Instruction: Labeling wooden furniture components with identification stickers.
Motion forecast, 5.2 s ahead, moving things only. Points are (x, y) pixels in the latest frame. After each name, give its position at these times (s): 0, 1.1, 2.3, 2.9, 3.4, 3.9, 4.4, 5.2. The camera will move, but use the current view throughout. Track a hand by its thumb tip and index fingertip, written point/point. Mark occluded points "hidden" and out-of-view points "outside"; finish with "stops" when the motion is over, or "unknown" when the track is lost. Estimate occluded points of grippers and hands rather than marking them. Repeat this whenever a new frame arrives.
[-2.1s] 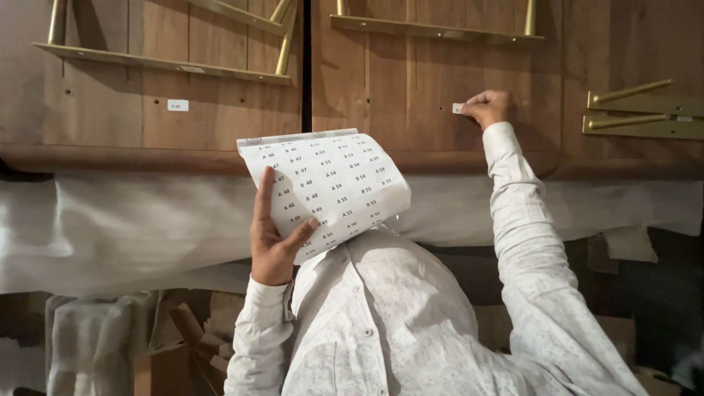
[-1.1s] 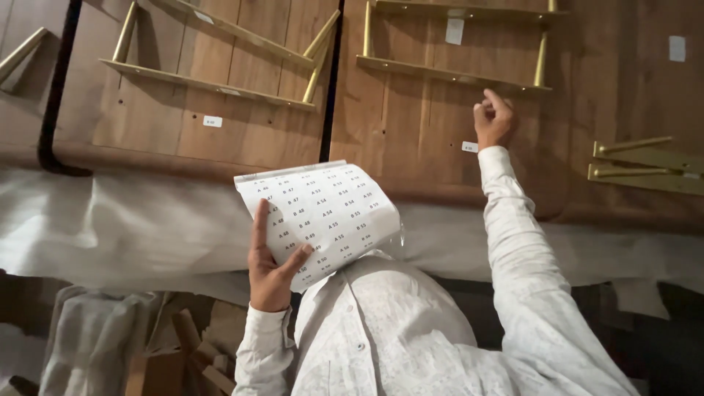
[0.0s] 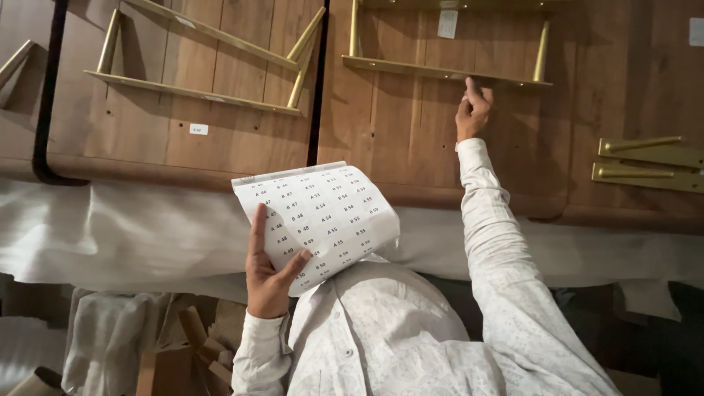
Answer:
white sheet of numbered stickers: (317, 222) (321, 224) (336, 223) (360, 236) (358, 241) (363, 243) (379, 244) (384, 236)
small worn sticker: (468, 77) (468, 79) (474, 201) hidden hidden hidden hidden hidden
left hand: (308, 255)/(265, 203) (312, 255)/(268, 206) (321, 256)/(282, 200) (337, 268)/(313, 200) (334, 276)/(311, 207) (337, 280)/(315, 211) (350, 285)/(333, 213) (360, 278)/(338, 215)
right hand: (469, 96)/(467, 76) (462, 79)/(465, 82) (472, 208)/(477, 204) (458, 309)/(458, 310) (447, 309)/(451, 307) (455, 299)/(463, 296) (473, 285)/(471, 253) (452, 261)/(458, 253)

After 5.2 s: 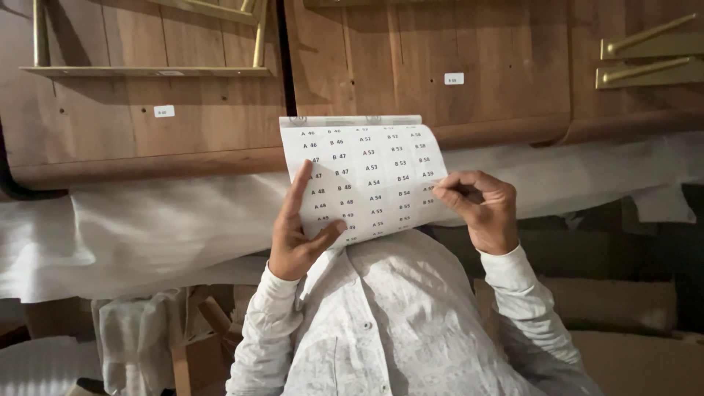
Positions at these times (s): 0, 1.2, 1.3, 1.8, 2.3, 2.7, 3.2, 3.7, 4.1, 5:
white sheet of numbered stickers: (363, 179) (336, 184) (336, 183) (337, 182) (340, 182) (342, 181) (339, 183) (338, 185) (334, 182) (350, 185)
small white code sticker: (433, 187) outside outside outside outside outside outside outside (449, 2) (449, 2)
left hand: (345, 227)/(309, 164) (336, 220)/(280, 176) (336, 220)/(280, 175) (338, 219)/(281, 176) (339, 220)/(284, 176) (342, 220)/(286, 176) (340, 221)/(284, 179) (336, 221)/(283, 181) (333, 218)/(280, 179) (335, 226)/(297, 165)
right hand: (439, 194)/(444, 185) (456, 1)/outside (456, 2)/outside outside outside outside (462, 5)/outside (440, 7)/outside (468, 3)/outside (431, 183)/(430, 152)

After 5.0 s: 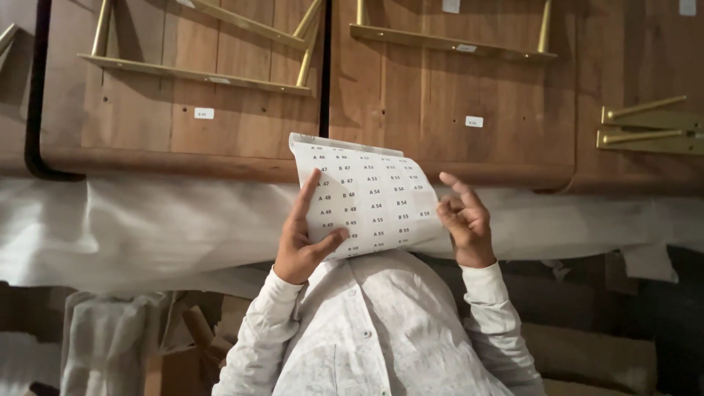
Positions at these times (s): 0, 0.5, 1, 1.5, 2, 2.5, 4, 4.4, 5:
white sheet of numbered stickers: (366, 198) (356, 201) (352, 194) (344, 167) (354, 151) (356, 151) hidden hidden (359, 128)
small white paper label: hidden hidden hidden hidden hidden hidden outside outside (491, 68)
left hand: (346, 235)/(319, 172) (323, 241)/(306, 173) (325, 229)/(306, 163) (325, 203)/(298, 147) (334, 186)/(307, 135) (334, 185)/(308, 135) unknown
right hand: (441, 208)/(442, 180) (420, 235)/(433, 197) (460, 201)/(473, 170) (480, 21)/outside (465, 21)/outside outside outside outside (497, 70)/(498, 70)

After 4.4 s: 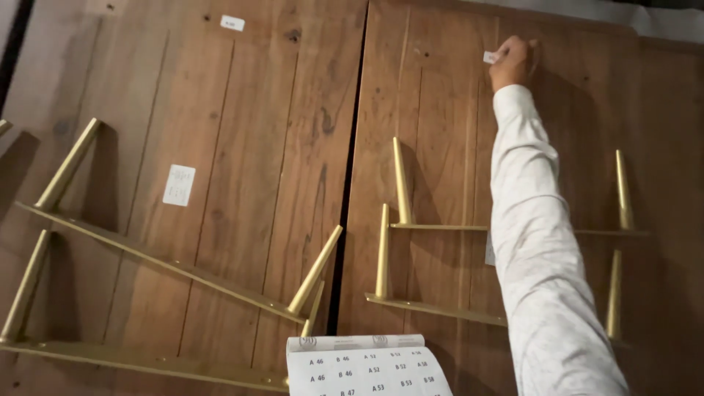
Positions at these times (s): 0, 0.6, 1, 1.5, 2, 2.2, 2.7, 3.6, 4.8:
small white paper label: (491, 57) (535, 385) outside hidden hidden hidden hidden hidden hidden
right hand: (495, 55)/(498, 53) (543, 394)/(543, 391) outside outside outside outside outside outside outside

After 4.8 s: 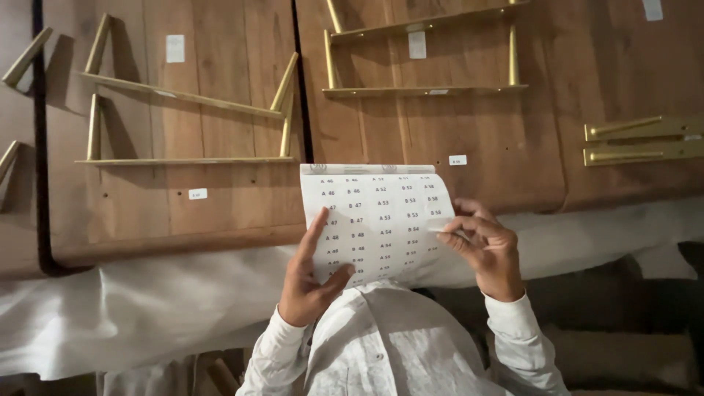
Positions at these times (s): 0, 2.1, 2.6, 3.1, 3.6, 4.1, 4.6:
white sheet of numbered stickers: (377, 222) hidden hidden (356, 189) (354, 229) (357, 233) (363, 232)
brass two-legged bracket: (424, 23) (424, 23) (424, 23) (424, 23) (424, 23) (440, 15) (437, 15)
small white code sticker: (438, 225) outside outside stops
right hand: (441, 236)/(447, 228) outside outside outside (427, 26)/(432, 8) stops

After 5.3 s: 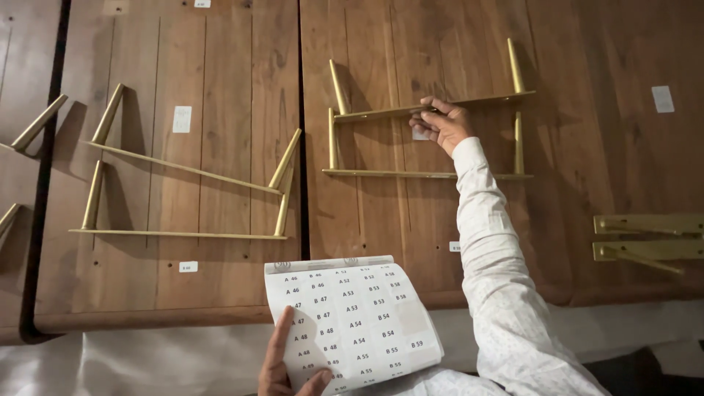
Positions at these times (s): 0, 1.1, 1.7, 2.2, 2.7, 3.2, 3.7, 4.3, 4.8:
white sheet of numbered stickers: (352, 324) (358, 324) (359, 331) (360, 330) (363, 328) (358, 320) (362, 324) (330, 349) (318, 370)
brass two-legged bracket: (433, 107) (432, 106) (431, 108) (433, 105) (431, 105) (431, 100) (436, 80) (450, 225) (447, 238)
left hand: (330, 370)/(292, 310) (333, 369)/(299, 308) (331, 374)/(298, 312) (335, 377)/(300, 315) (338, 373)/(303, 311) (338, 368)/(299, 311) (343, 377)/(303, 318) outside/(269, 343) outside/(257, 361)
right hand: (425, 115)/(423, 102) (425, 111)/(422, 102) (425, 114)/(421, 102) (426, 111)/(423, 100) (423, 108)/(420, 98) (433, 101)/(426, 99) (430, 76)/(448, 79) (452, 239)/(453, 227) (436, 243)/(443, 237)

